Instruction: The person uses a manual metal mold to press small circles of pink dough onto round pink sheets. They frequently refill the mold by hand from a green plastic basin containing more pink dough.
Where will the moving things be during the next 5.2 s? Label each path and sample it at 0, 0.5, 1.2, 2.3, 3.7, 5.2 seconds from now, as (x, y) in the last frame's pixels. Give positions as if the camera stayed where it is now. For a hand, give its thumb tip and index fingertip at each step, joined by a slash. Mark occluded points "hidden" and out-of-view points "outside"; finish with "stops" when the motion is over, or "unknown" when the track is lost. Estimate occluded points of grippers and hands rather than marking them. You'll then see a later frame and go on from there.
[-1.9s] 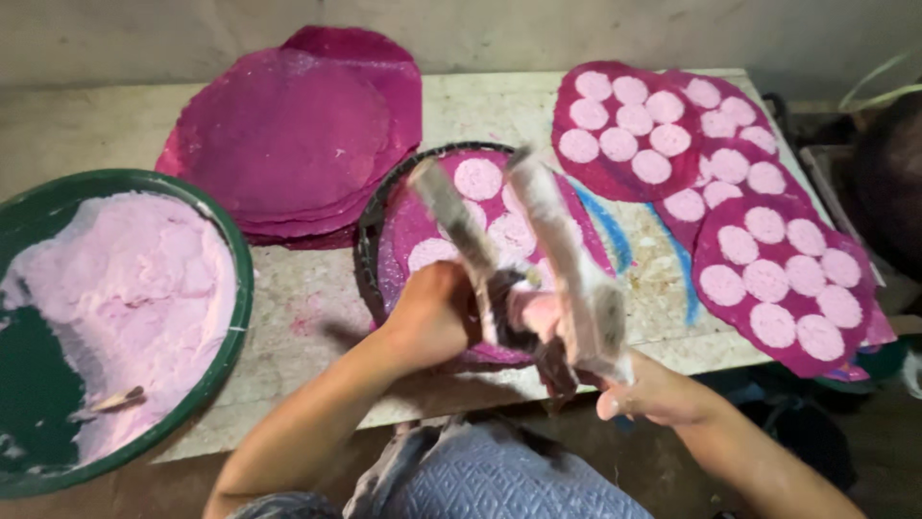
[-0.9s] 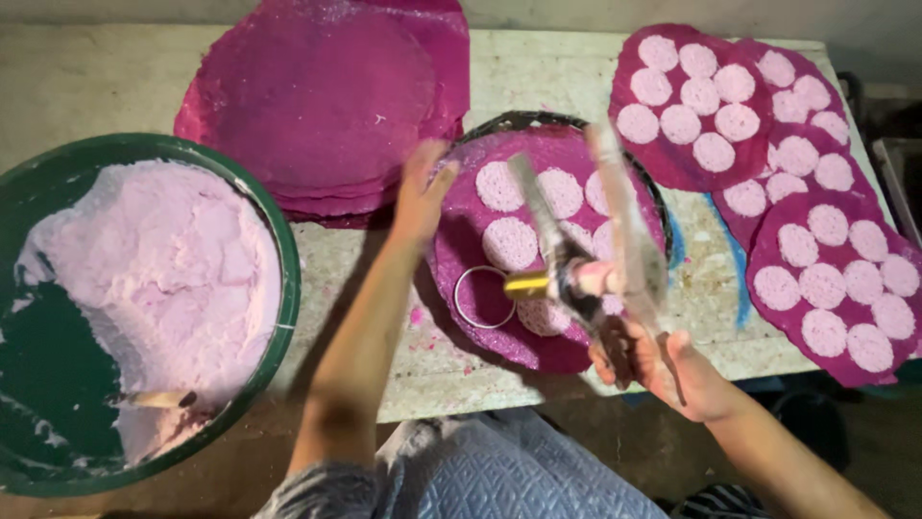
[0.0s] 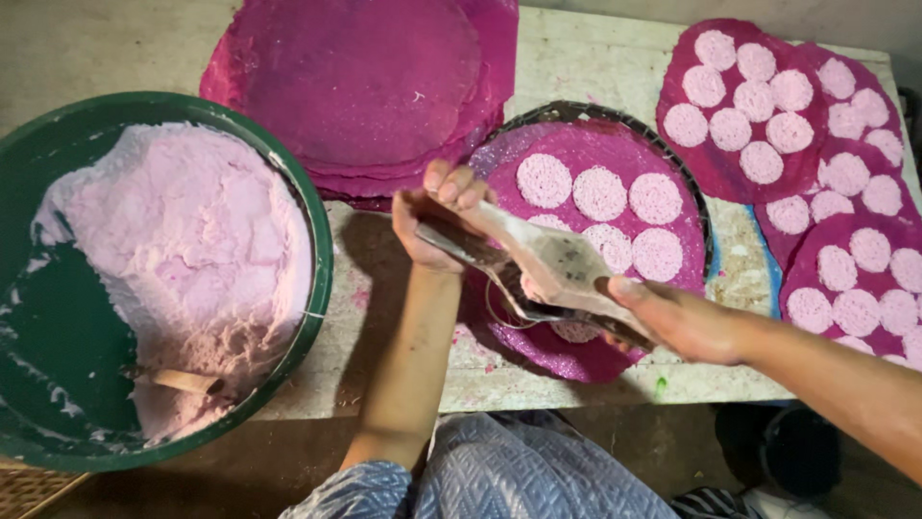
two-handled dough press with brass nozzle: (547, 274) (561, 267) (555, 268) (390, 110) (402, 134) (402, 134)
small white ring mold: (511, 301) (511, 301) (511, 301) (511, 301) (419, 312) (417, 312)
round pink sheet with dough circles: (588, 238) (588, 238) (588, 238) (588, 238) (589, 259) (877, 305)
left hand: (398, 197)/(431, 189) (428, 190)/(454, 191) (425, 181)/(449, 189) (474, 333)/(447, 275) (445, 330)/(420, 279) (765, 252)/(790, 225)
right hand: (617, 280)/(609, 337) (611, 279)/(631, 332) (604, 281)/(614, 333) (417, 162)/(452, 149) (705, 275)/(712, 264) outside

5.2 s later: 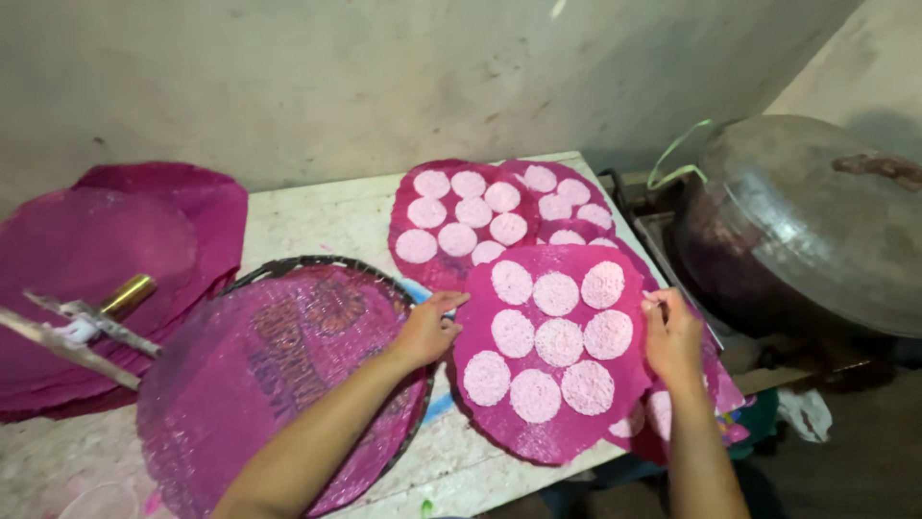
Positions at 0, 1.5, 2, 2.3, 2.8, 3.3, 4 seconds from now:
small white ring mold: (104, 506) (104, 506) (104, 506) (104, 506) (104, 506) (104, 506) outside
round pink sheet with dough circles: (555, 346) (500, 334) stops
round pink sheet with printed logo: (274, 382) (266, 395) (255, 366) (165, 336) (206, 401) (198, 385) (124, 428)
left hand: (455, 330)/(467, 299) (202, 466)/(200, 433) (201, 456)/(209, 425) (201, 456)/(207, 425) (197, 462)/(193, 435) (154, 453)/(135, 427) outside
right hand: (645, 302)/(651, 298) (377, 328)/(392, 307) (377, 297)/(380, 294) (309, 282)/(316, 288) (247, 513)/(245, 505) (395, 309)/(402, 308) (71, 399)/(58, 316)

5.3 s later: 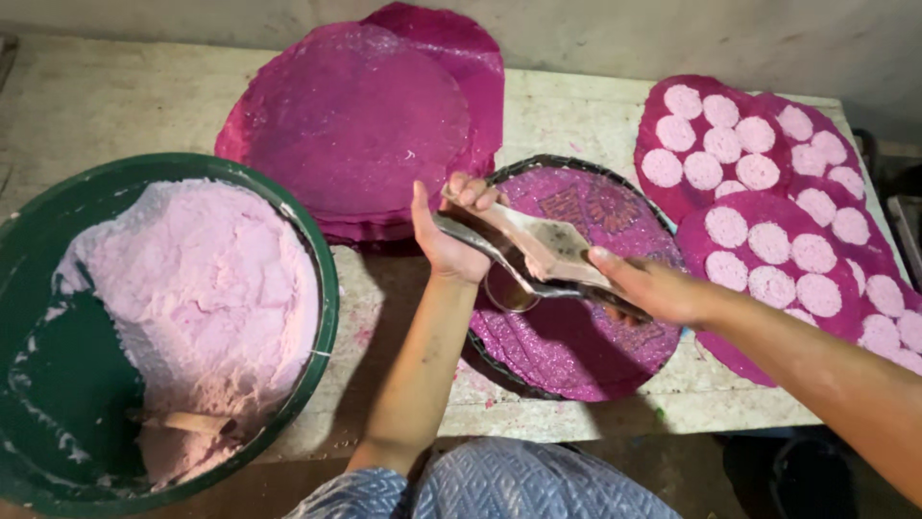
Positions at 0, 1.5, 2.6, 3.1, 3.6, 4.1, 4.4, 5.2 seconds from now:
two-handled dough press with brass nozzle: (545, 252) (530, 248) (683, 267) (602, 382) (612, 437) (272, 380) (23, 324) outside
small white ring mold: (511, 285) (511, 285) (525, 266) (538, 205) stops
left hand: (412, 184)/(452, 196) (423, 183)/(450, 199) (543, 301)/(510, 223) (647, 359)/(667, 289) (595, 467)/(592, 448) (176, 485)/(228, 431) (16, 409)/(16, 369) outside
right hand: (597, 254)/(600, 308) (580, 252)/(594, 285) (727, 326)/(669, 328) (690, 436)/(696, 380) (735, 484)/(746, 451) (391, 323)/(380, 317) (127, 324)/(60, 276) (127, 227)/(140, 224)

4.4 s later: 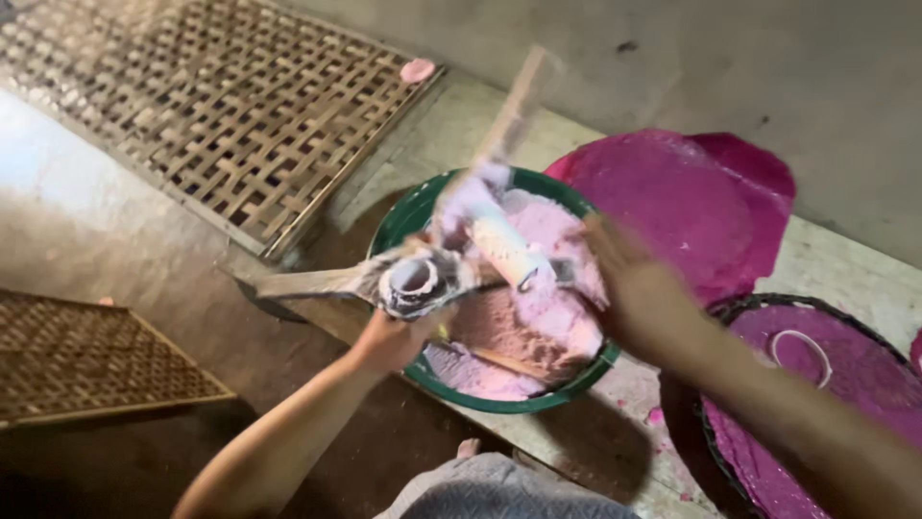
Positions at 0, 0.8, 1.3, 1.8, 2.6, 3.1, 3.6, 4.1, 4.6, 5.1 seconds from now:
two-handled dough press with brass nozzle: (439, 259) (383, 238) (374, 233) (377, 231) (367, 189) (507, 232) (462, 187) (469, 176) (486, 224) (483, 239)
wooden-handled spatula: (497, 359) hidden hidden hidden (588, 265) (563, 256) (589, 246) (540, 265) (567, 262) (601, 258)
left hand: (454, 314)/(458, 289) (407, 259)/(385, 230) (399, 257)/(371, 221) (401, 253)/(381, 225) (396, 210)/(377, 179) (508, 268)/(516, 213) (476, 218)/(458, 160) (475, 206)/(445, 132) (499, 251)/(492, 196) (488, 269)/(501, 236)
right hand: (578, 299)/(576, 251) (520, 229)/(524, 230) (468, 299)/(468, 291) (484, 262)/(485, 253) (577, 274)/(563, 260) (582, 274)/(565, 253) (599, 275)/(587, 246) (539, 270)/(540, 240) (541, 268)/(531, 256) (569, 276)/(556, 264)

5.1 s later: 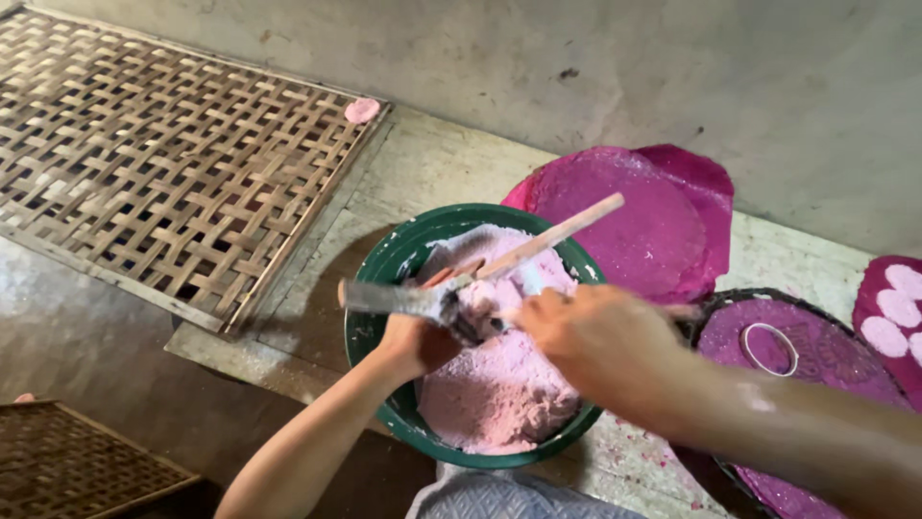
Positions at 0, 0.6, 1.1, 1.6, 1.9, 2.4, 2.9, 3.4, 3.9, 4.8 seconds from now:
two-handled dough press with brass nozzle: (464, 293) (465, 297) (434, 264) (426, 244) (424, 230) (708, 443) outside outside outside (907, 459)
round pink sheet with printed logo: (800, 382) (800, 382) (800, 382) (800, 382) (800, 382) (800, 382) (800, 382) (816, 454) (881, 448) (848, 424)
round black-rimmed tray: (795, 389) (795, 389) (795, 389) (795, 389) (795, 389) (795, 389) (795, 389) (792, 451) (836, 447) (811, 433)
wooden-handled spatula: (591, 310) (555, 326) (501, 323) (496, 329) (498, 352) (484, 381) (470, 411) stops
left hand: (474, 322)/(482, 287) (480, 322)/(488, 293) (445, 291)/(423, 230) (427, 266)/(410, 224) (435, 286)/(432, 265) (667, 475)/(666, 432) outside/(854, 517) (701, 368)/(691, 344) (763, 455)/(753, 396) (823, 356)/(877, 325)
right hand: (566, 337)/(551, 325) (528, 347)/(522, 333) (508, 341)/(494, 308) (507, 351)/(504, 328) (539, 364)/(534, 304) (862, 470)/(870, 395) outside outside outside outside

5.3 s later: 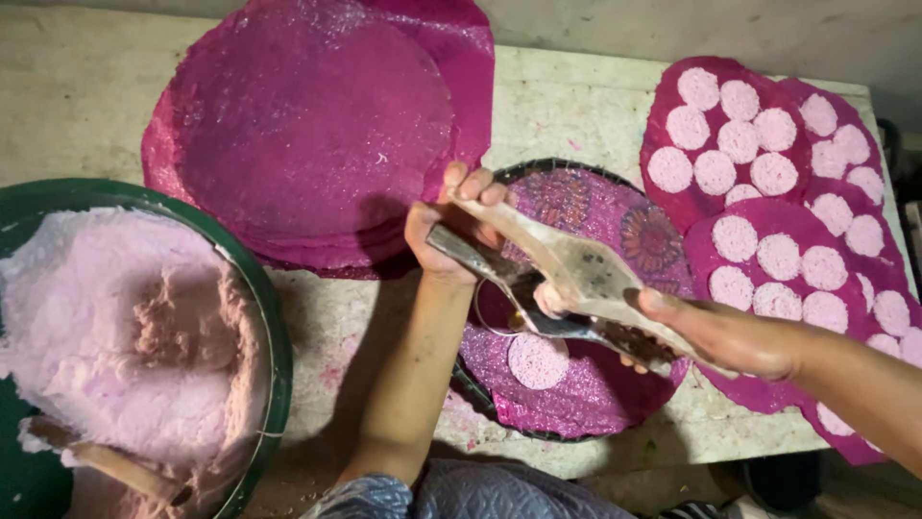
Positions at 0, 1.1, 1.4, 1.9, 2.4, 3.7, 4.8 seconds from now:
two-handled dough press with brass nozzle: (569, 288) (527, 287) (553, 287) (542, 285) (688, 314) (541, 241) (547, 213)
small white ring mold: (500, 307) (500, 307) (500, 307) (500, 307) (519, 327) (526, 263) (526, 263)
left hand: (427, 206)/(451, 185) (394, 182)/(423, 184) (422, 188)/(449, 189) (416, 165)/(469, 171) (511, 366)/(519, 270) (403, 152)/(439, 161) (433, 133)/(459, 144)
right hand: (644, 301)/(627, 308) (587, 304)/(581, 345) (607, 302)/(605, 348) (604, 313)/(579, 335) (767, 393)/(685, 341) (594, 239)/(609, 295) (602, 219)/(617, 267)

